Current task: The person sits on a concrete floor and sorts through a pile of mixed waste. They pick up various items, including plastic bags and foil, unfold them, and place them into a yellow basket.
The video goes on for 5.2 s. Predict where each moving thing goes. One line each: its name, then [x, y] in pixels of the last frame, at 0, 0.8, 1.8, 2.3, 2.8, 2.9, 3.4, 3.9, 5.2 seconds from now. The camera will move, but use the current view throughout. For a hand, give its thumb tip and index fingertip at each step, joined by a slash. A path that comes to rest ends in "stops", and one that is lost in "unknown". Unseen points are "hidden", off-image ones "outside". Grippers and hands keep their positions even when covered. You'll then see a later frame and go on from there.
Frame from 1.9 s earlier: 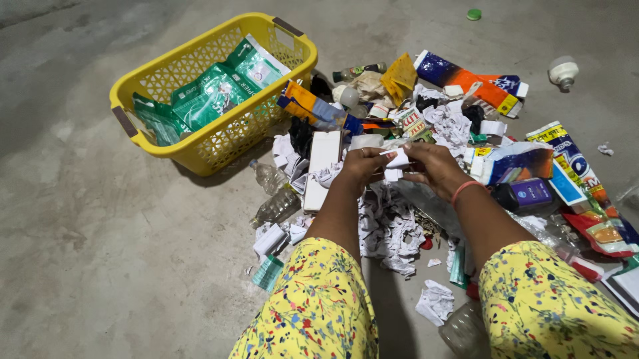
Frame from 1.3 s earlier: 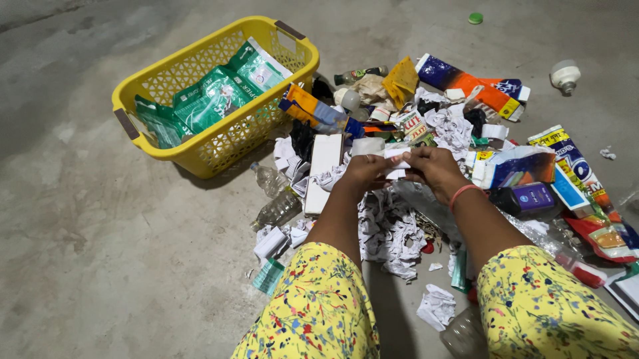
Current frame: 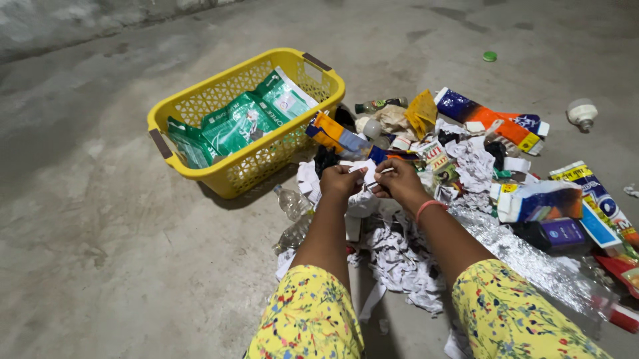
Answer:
small folded white paper: [365, 174] [278, 136] [240, 145] stops
translucent white plastic bag: [363, 203] [363, 203] [363, 203] [363, 203] [363, 203] [390, 182] [399, 188] [400, 187] [410, 184]
left hand: [366, 168]/[358, 173] [272, 142]/[263, 143] [259, 154]/[248, 150] [315, 158]/[309, 146] [371, 191]/[366, 180] [372, 198]/[372, 187] [377, 207]/[373, 198] [362, 208]/[356, 201] [387, 216]/[376, 189]
right hand: [375, 175]/[377, 171] [293, 136]/[292, 133] [265, 144]/[252, 130] [323, 158]/[314, 151] [397, 193]/[390, 189] [406, 196]/[399, 189] [416, 202]/[411, 199] [409, 206]/[402, 194] [410, 187]/[408, 181]

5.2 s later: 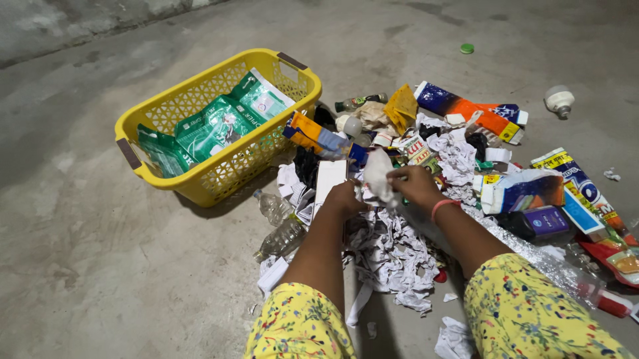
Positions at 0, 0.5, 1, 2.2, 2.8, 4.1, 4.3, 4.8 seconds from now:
translucent white plastic bag: [377, 177] [369, 190] [373, 188] [350, 180] [381, 184] [365, 188] [371, 190] [373, 209]
left hand: [370, 212]/[357, 186] [364, 189]/[350, 176] [327, 169]/[325, 174] [335, 167]/[338, 170] [336, 161]/[324, 172] [360, 171]/[359, 172] [347, 163]/[345, 164] [376, 194]/[370, 189]
right hand: [391, 181]/[388, 176] [381, 161]/[374, 165] [417, 169]/[414, 179] [357, 193]/[363, 169] [387, 131]/[389, 140] [395, 140]/[380, 141] [421, 147]/[409, 150] [400, 162]/[400, 155]

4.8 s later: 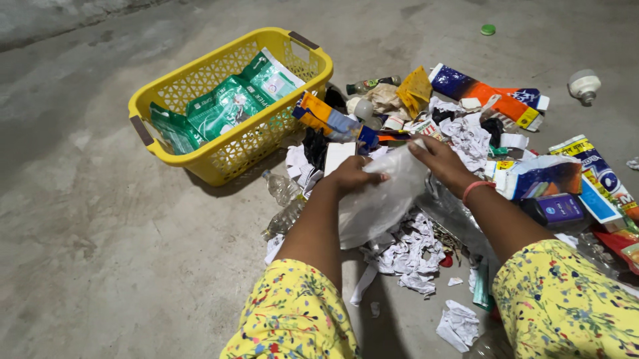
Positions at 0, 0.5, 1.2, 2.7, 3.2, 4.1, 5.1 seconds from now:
translucent white plastic bag: [381, 194] [396, 202] [406, 189] [393, 189] [394, 195] [391, 186] [401, 203]
left hand: [384, 179]/[378, 174] [369, 189]/[353, 178] [345, 170]/[333, 162] [309, 148]/[324, 158] [346, 196]/[332, 196] [330, 181]/[317, 179] [358, 191]/[335, 191]
right hand: [411, 147]/[411, 141] [426, 151]/[426, 153] [470, 146]/[475, 147] [467, 166]/[468, 166] [467, 190]/[479, 198] [463, 212]/[471, 216] [457, 203]/[459, 209]

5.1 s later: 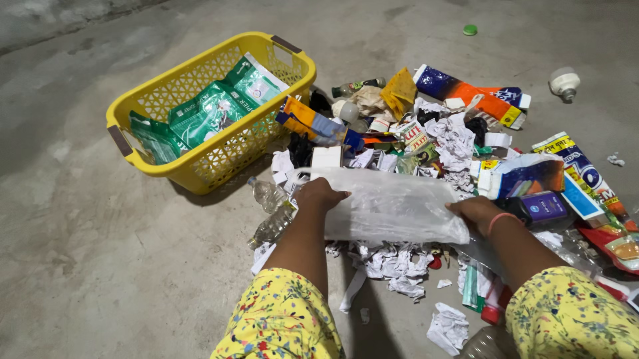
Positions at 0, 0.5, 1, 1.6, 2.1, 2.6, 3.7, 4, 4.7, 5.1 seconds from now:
translucent white plastic bag: [391, 206] [392, 199] [397, 209] [390, 212] [388, 214] [389, 214] [378, 201] [381, 191] [387, 202] [373, 201]
left hand: [348, 195]/[325, 196] [343, 186]/[332, 194] [343, 194]/[334, 203] [324, 177]/[302, 175] [322, 173]/[303, 169] [344, 179]/[327, 179] [322, 157]/[315, 148] [301, 135]/[300, 136] [347, 191]/[320, 168] [329, 229]/[321, 214]
right hand: [447, 206]/[449, 212] [449, 178]/[450, 184] [461, 202]/[468, 205] [449, 196]/[465, 183] [458, 185]/[470, 180] [457, 183]/[455, 187] [454, 180]/[452, 179] [466, 170]/[463, 166] [461, 209]/[460, 202] [451, 210]/[447, 205]

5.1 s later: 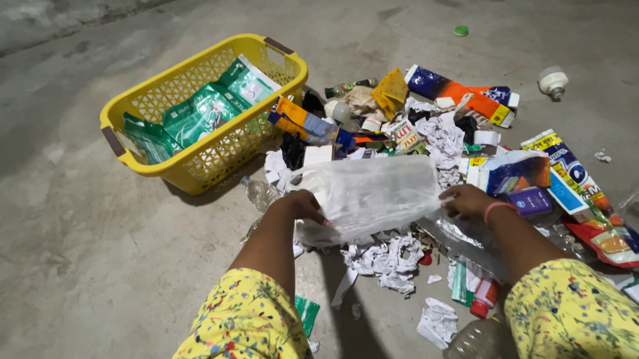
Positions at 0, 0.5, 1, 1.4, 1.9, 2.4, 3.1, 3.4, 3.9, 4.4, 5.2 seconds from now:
translucent white plastic bag: [367, 197] [368, 190] [375, 169] [401, 122] [429, 113] [437, 111] [396, 114] [393, 111] [378, 116] [380, 127] [390, 132]
left hand: [324, 226]/[316, 211] [317, 239]/[303, 221] [340, 178]/[325, 191] [334, 85]/[327, 96] [349, 89]/[332, 96] [338, 125]/[340, 148] [301, 116]/[322, 132] [296, 119]/[310, 130] [297, 123]/[314, 140] [290, 111]/[294, 115] [284, 124]/[291, 135]
right hand: [444, 205]/[441, 200] [451, 157]/[445, 146] [429, 102]/[440, 95] [471, 47]/[486, 44] [489, 23]/[501, 21] [493, 19]/[494, 23] [436, 32]/[441, 35] [433, 42]/[437, 41] [408, 39]/[411, 39] [457, 69]/[454, 75] [474, 75]/[470, 79]

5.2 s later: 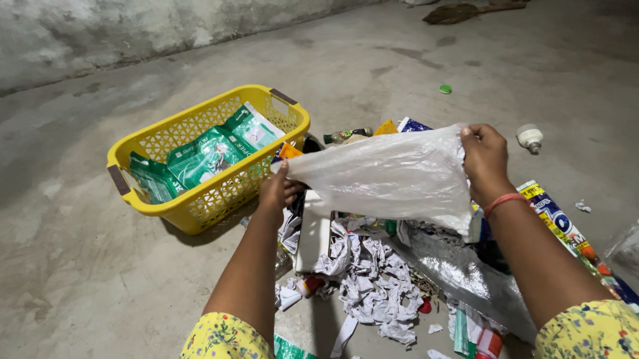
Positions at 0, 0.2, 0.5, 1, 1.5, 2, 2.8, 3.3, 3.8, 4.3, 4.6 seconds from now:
translucent white plastic bag: [387, 177] [386, 170] [379, 161] [388, 174] [369, 175] [370, 186] [377, 177] [373, 183] [375, 197] [382, 205] [382, 219]
left hand: [286, 164]/[291, 174] [296, 174]/[301, 186] [323, 195]/[317, 199] [320, 158]/[325, 169] [298, 155]/[303, 162] [303, 154]/[301, 173] [308, 158]/[306, 163] [315, 175]/[308, 159] [317, 188]/[309, 182] [319, 184]/[306, 193] [317, 200]/[305, 205]
right hand: [464, 131]/[461, 134] [454, 117]/[448, 121] [437, 101]/[430, 105] [467, 115]/[458, 117] [444, 151]/[437, 162] [448, 152]/[442, 158] [454, 156]/[452, 162] [451, 167]/[448, 154] [448, 177]/[448, 175] [451, 178]/[453, 183] [447, 191]/[444, 202]

